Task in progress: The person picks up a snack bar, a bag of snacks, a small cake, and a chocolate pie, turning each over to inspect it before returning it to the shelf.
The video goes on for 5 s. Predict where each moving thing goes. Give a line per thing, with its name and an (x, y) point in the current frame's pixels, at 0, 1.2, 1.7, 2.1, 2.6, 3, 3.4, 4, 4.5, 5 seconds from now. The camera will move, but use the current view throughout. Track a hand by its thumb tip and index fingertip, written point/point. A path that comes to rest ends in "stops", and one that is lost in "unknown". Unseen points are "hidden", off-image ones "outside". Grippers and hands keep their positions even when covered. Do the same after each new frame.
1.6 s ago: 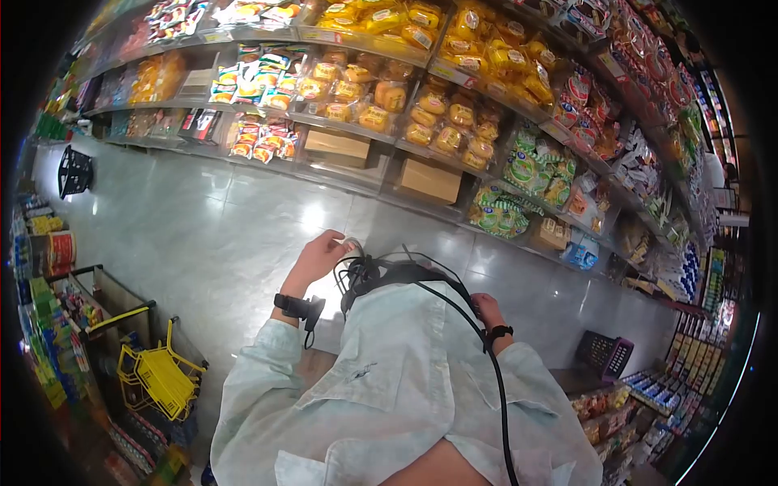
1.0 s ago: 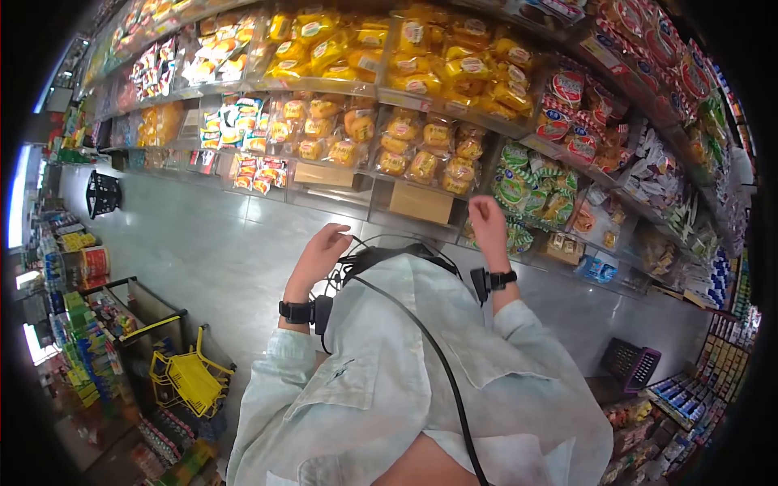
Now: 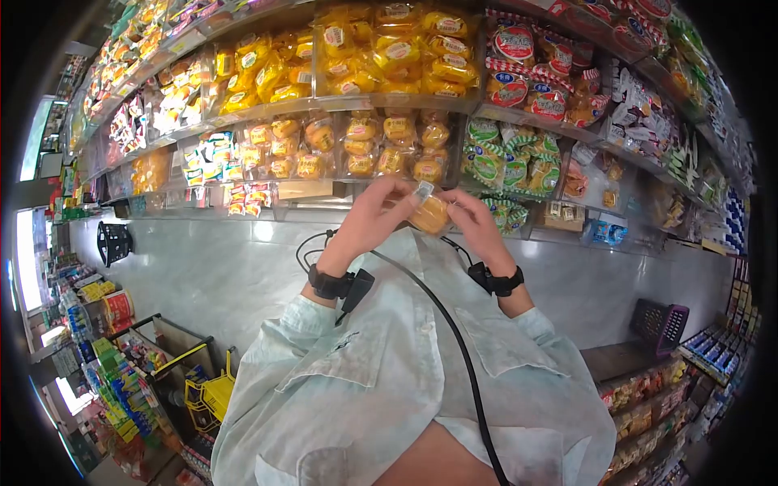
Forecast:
small golden cake in clear wrapper: (428, 211) (347, 350) (418, 393) (437, 398) (420, 377) (369, 336) (367, 294) (420, 177) (430, 165) (429, 162)
left hand: (414, 203)/(410, 193) (311, 341)/(310, 345) (402, 433)/(411, 404) (428, 434)/(432, 409) (394, 398)/(396, 386) (331, 340)/(327, 332) (321, 294)/(317, 286) (410, 199)/(408, 184) (422, 159)/(415, 153) (380, 184)/(384, 173)
right hand: (446, 206)/(439, 198) (361, 366)/(361, 368) (435, 419)/(433, 417) (434, 431)/(434, 429) (433, 403)/(442, 386) (375, 352)/(374, 343) (378, 301)/(378, 300) (426, 191)/(430, 185) (430, 191)/(431, 177) (400, 194)/(398, 183)

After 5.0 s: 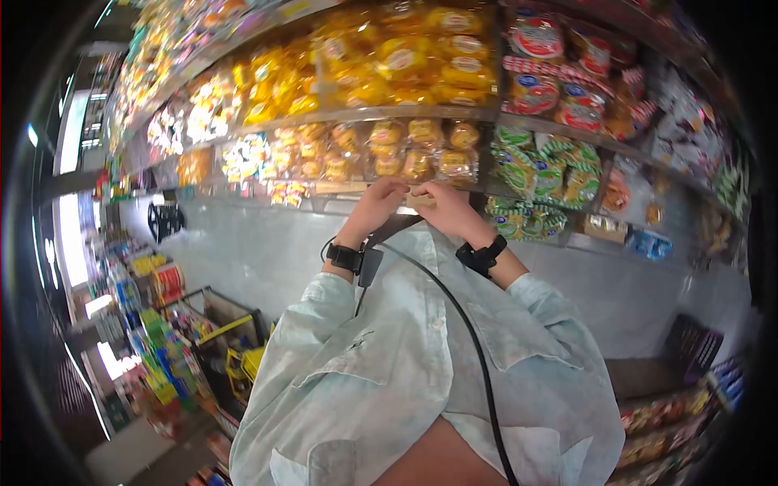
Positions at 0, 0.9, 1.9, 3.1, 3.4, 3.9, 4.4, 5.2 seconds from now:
small wrapped bun with yellow and red label: (339, 168) (339, 168) (333, 204) (337, 294) (305, 305) (322, 318) (393, 330) (456, 337)
left hand: (399, 195)/(404, 182) (319, 176)/(317, 173) (304, 216)/(305, 208) (306, 295)/(311, 301) (280, 302)/(287, 304) (294, 310)/(298, 310) (357, 334)/(361, 330) (433, 343)/(433, 338)
right hand: (417, 207)/(417, 195) (351, 206)/(356, 196) (340, 218)/(348, 209) (349, 290)/(351, 297) (307, 306)/(311, 314) (330, 321)/(324, 321) (413, 333)/(400, 326) (480, 346)/(468, 347)

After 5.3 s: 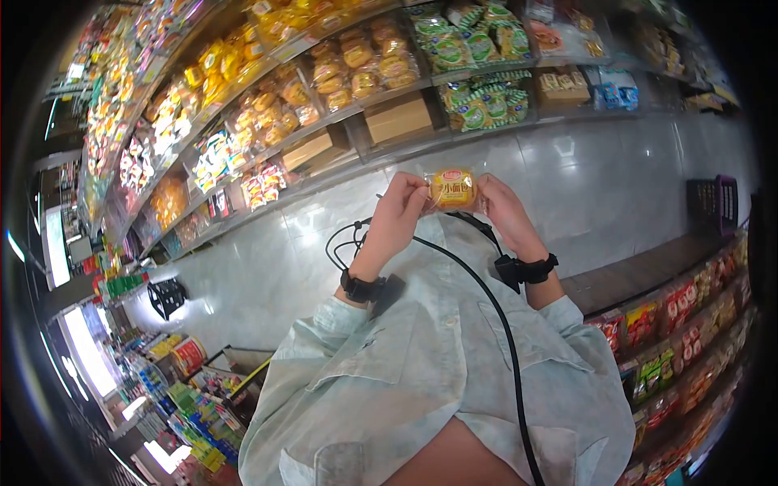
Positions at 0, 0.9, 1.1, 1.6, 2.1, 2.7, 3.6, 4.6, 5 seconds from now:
small wrapped bun with yellow and red label: (452, 190) (334, 226) (332, 222) (331, 198) (406, 165) (399, 149) (300, 117) stops
left hand: (423, 190)/(423, 188) (286, 235)/(292, 232) (283, 231)/(290, 227) (294, 219)/(296, 207) (364, 179)/(366, 160) (348, 160)/(348, 141) (276, 144)/(279, 128) (375, 198)/(379, 187) (409, 187)/(412, 176)
right hand: (481, 180)/(473, 189) (317, 230)/(319, 237) (315, 225)/(317, 232) (321, 179)/(326, 187) (419, 150)/(420, 158) (409, 135)/(409, 140) (301, 127)/(310, 119) (478, 245)/(476, 236) (500, 258)/(497, 250)

